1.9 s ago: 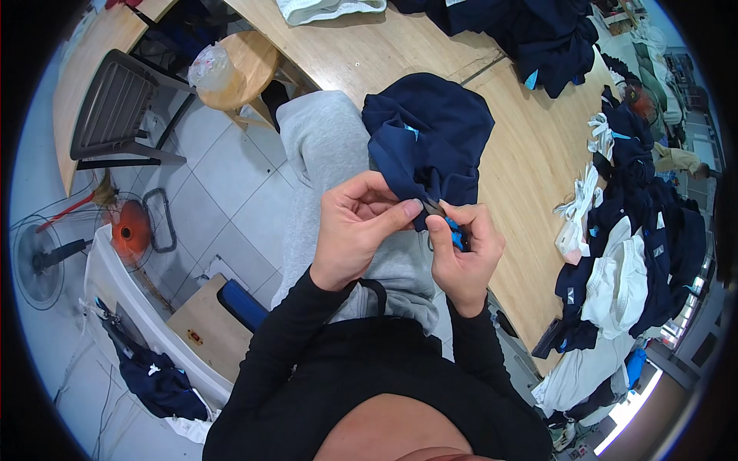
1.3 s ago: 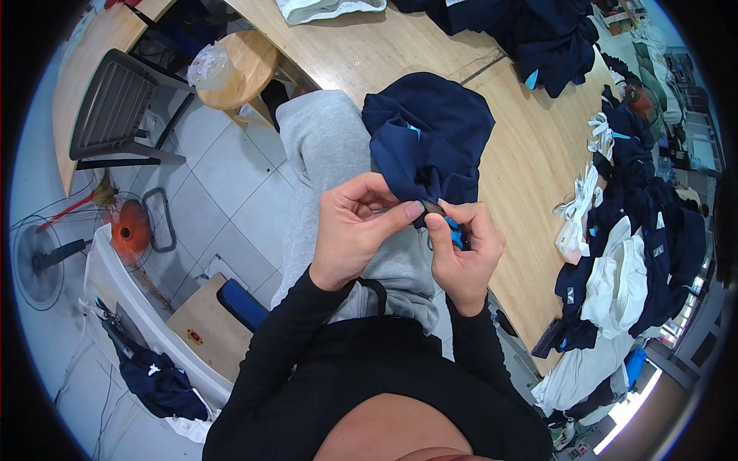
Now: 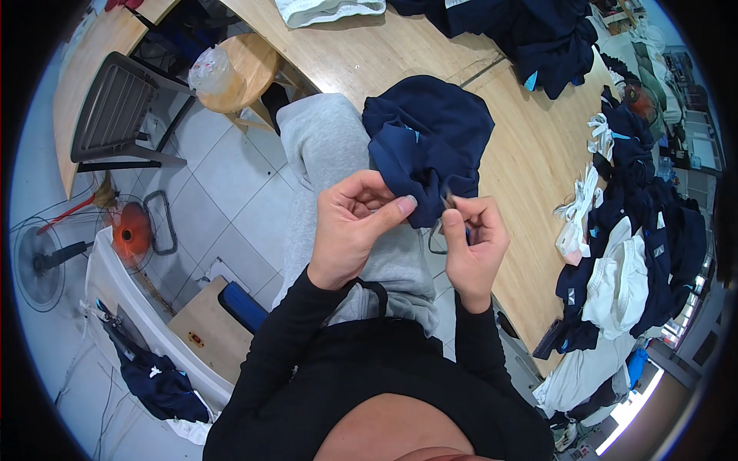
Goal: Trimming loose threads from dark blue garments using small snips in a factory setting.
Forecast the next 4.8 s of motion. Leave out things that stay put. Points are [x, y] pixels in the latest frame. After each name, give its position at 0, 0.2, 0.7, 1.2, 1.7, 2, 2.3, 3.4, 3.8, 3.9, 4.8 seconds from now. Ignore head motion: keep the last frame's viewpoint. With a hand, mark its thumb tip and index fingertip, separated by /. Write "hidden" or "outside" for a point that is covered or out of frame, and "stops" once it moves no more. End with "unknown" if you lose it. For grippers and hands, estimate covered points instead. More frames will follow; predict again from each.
navy garment with light blue trim: [429, 141] [426, 141] [428, 141] [429, 142] [429, 140] [430, 143] [432, 143] [431, 142] [431, 142] [430, 141] [424, 160]
blue-handled thread snips: [454, 210] [464, 211] [439, 226] [456, 221] [457, 225] [483, 219] [447, 223] [448, 223] [450, 226] [447, 226] [495, 227]
left hand: [408, 205]/[403, 188] [400, 193]/[400, 181] [393, 191]/[392, 181] [393, 193]/[392, 183] [407, 204]/[404, 195] [406, 205]/[399, 194] [410, 210]/[401, 192] [395, 196]/[391, 181] [401, 201]/[394, 187] [401, 204]/[393, 188] [341, 197]/[345, 189]
right hand: [440, 212]/[450, 206] [445, 205]/[453, 180] [421, 226]/[445, 213] [432, 219]/[453, 209] [431, 209]/[447, 201] [463, 204]/[469, 198] [428, 222]/[442, 212] [424, 222]/[443, 217] [426, 220]/[446, 218] [426, 220]/[443, 219] [475, 215]/[478, 210]

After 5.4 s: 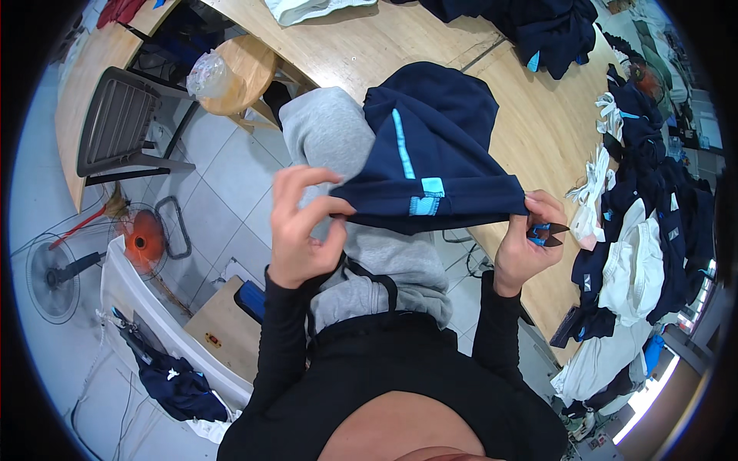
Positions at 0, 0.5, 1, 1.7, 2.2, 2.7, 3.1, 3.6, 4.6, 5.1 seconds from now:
navy garment with light blue trim: [429, 150] [443, 139] [440, 131] [441, 131] [441, 132] [430, 145] [436, 143] [436, 142] [427, 107] [427, 112]
blue-handled thread snips: [543, 234] [550, 169] [470, 221] [463, 226] [492, 220] [577, 219] [555, 195] [526, 186] [483, 175] [470, 155]
left hand: [335, 215]/[342, 210] [449, 194]/[460, 195] [425, 191]/[431, 172] [429, 208]/[430, 191] [416, 178]/[417, 172] [354, 187]/[370, 176] [396, 218]/[393, 176] [376, 106]/[390, 93] [395, 143]/[403, 127] [426, 180]/[416, 166]
right hand: [514, 198]/[529, 202] [531, 162]/[539, 150] [452, 222]/[473, 208] [441, 224]/[458, 215] [465, 213]/[487, 188] [559, 198]/[555, 203] [527, 172]/[530, 162] [516, 175]/[518, 179] [446, 170]/[457, 151] [450, 147]/[453, 148]

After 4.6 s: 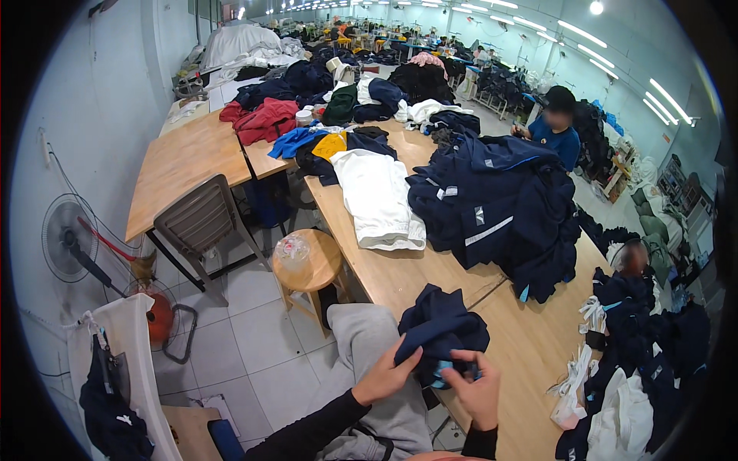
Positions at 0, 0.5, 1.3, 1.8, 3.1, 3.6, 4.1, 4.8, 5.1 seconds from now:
navy garment with light blue trim: [443, 330] [442, 333] [441, 341] [439, 357] [440, 346] [434, 340] [433, 339] [433, 339] [426, 356]
blue-handled thread snips: [470, 371] [463, 359] [521, 363] [518, 366] [511, 366] [451, 381] [430, 387] [432, 391] [482, 384]
left hand: [419, 348]/[426, 341] [433, 375]/[428, 367] [362, 354]/[367, 338] [353, 335]/[368, 337] [325, 329]/[375, 322] [397, 361]/[385, 329] [405, 377]/[394, 338] [406, 380]/[392, 338] [328, 371]/[340, 361]
right hand: [447, 368]/[456, 357] [452, 354]/[454, 355] [503, 370]/[509, 359] [510, 369]/[504, 369] [504, 366]/[500, 373] [450, 377]/[442, 376] [414, 386]/[424, 382] [419, 385]/[425, 387] [467, 380]/[468, 383]

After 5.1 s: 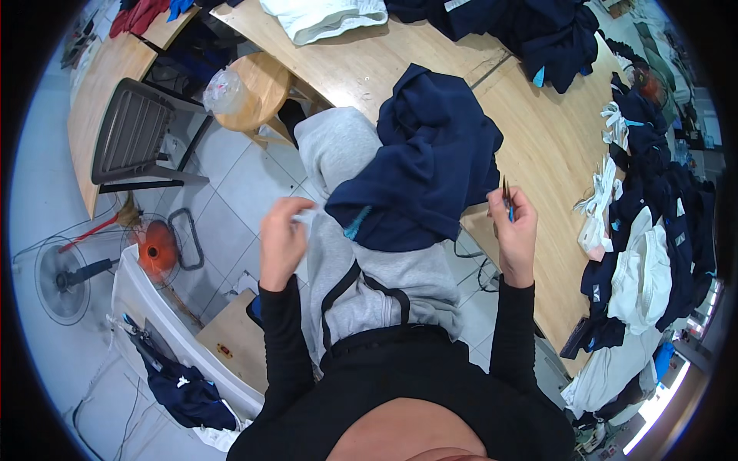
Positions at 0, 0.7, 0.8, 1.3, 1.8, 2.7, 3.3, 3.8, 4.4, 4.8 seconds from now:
navy garment with light blue trim: [427, 164] [430, 132] [482, 91] [440, 172] [475, 164] [453, 148] [450, 146] [456, 155] stops
blue-handled thread snips: [509, 202] [541, 218] [564, 219] [550, 199] [541, 200] [524, 202] [488, 223] [470, 240] stops
left hand: [304, 221]/[313, 202] [509, 168]/[504, 169] outside [506, 270]/[479, 267] [572, 310]/[550, 294] [420, 165]/[429, 158] [416, 193]/[422, 171] [429, 222]/[432, 192] [435, 229]/[433, 197] [437, 229]/[435, 199]
right hand: [489, 195]/[490, 199] [538, 213]/[531, 213] [565, 208]/[557, 205] [545, 182]/[530, 180] [509, 200]/[509, 195] [506, 202]/[500, 200] [504, 202]/[480, 195] [451, 242]/[464, 226] [444, 240]/[462, 230] [447, 236]/[461, 231]

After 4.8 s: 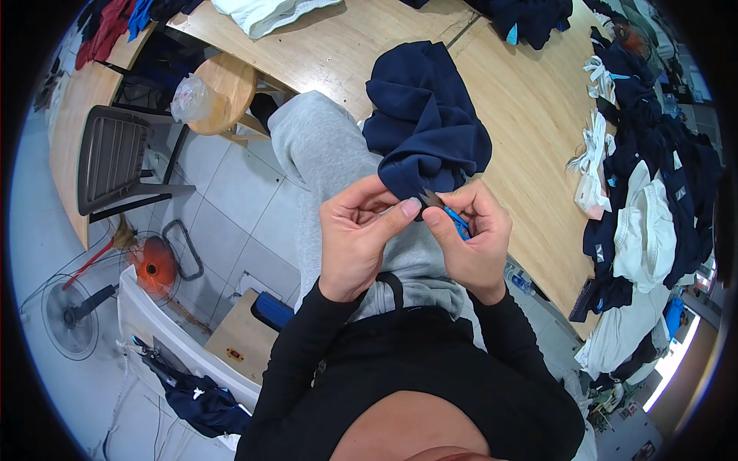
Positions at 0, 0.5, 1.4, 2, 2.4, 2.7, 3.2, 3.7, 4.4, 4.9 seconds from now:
navy garment with light blue trim: [427, 120] [425, 118] [425, 116] [426, 114] [430, 115] [431, 116] [433, 116] [429, 124] [396, 142] [389, 149]
blue-handled thread snips: [450, 214] [449, 210] [447, 208] [450, 208] [450, 208] [458, 210] [448, 210] [487, 182] [456, 181] [428, 190]
left hand: [412, 208]/[406, 176] [406, 199]/[402, 170] [409, 201]/[404, 178] [409, 200]/[404, 177] [411, 204]/[406, 181] [388, 186]/[394, 167] [393, 190]/[399, 170] [376, 181]/[386, 171] [251, 173]/[269, 172] [258, 183]/[276, 182]
right hand: [424, 214]/[439, 206] [424, 208]/[439, 204] [420, 206]/[438, 200] [425, 206]/[440, 202] [423, 204]/[438, 200] [432, 206]/[455, 195] [420, 209]/[445, 192] [460, 177]/[477, 155] [434, 186]/[430, 181] [409, 198]/[412, 198]

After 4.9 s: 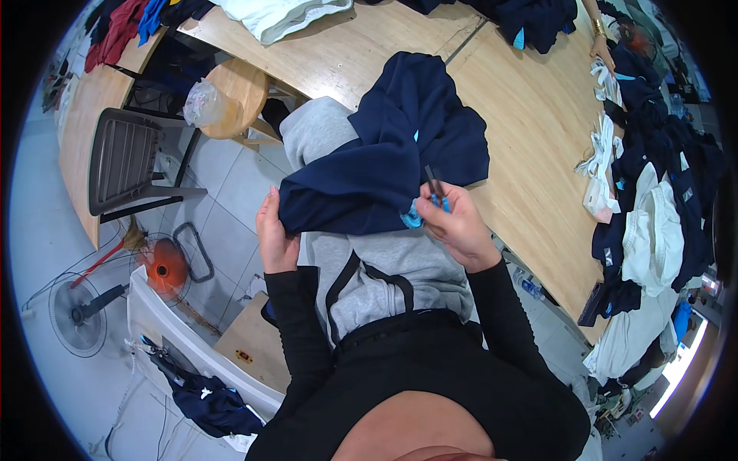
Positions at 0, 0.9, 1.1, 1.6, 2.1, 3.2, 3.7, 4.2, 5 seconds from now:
navy garment with light blue trim: [400, 154] [429, 134] [406, 144] [376, 162] stops
blue-handled thread snips: [438, 194] [470, 178] [475, 176] [501, 159] stops
left hand: [271, 187]/[289, 186] [413, 241]/[418, 221] outside unknown
right hand: [420, 202]/[423, 202] [439, 186]/[438, 179] [456, 172]/[455, 171] [496, 149]/[492, 152] stops

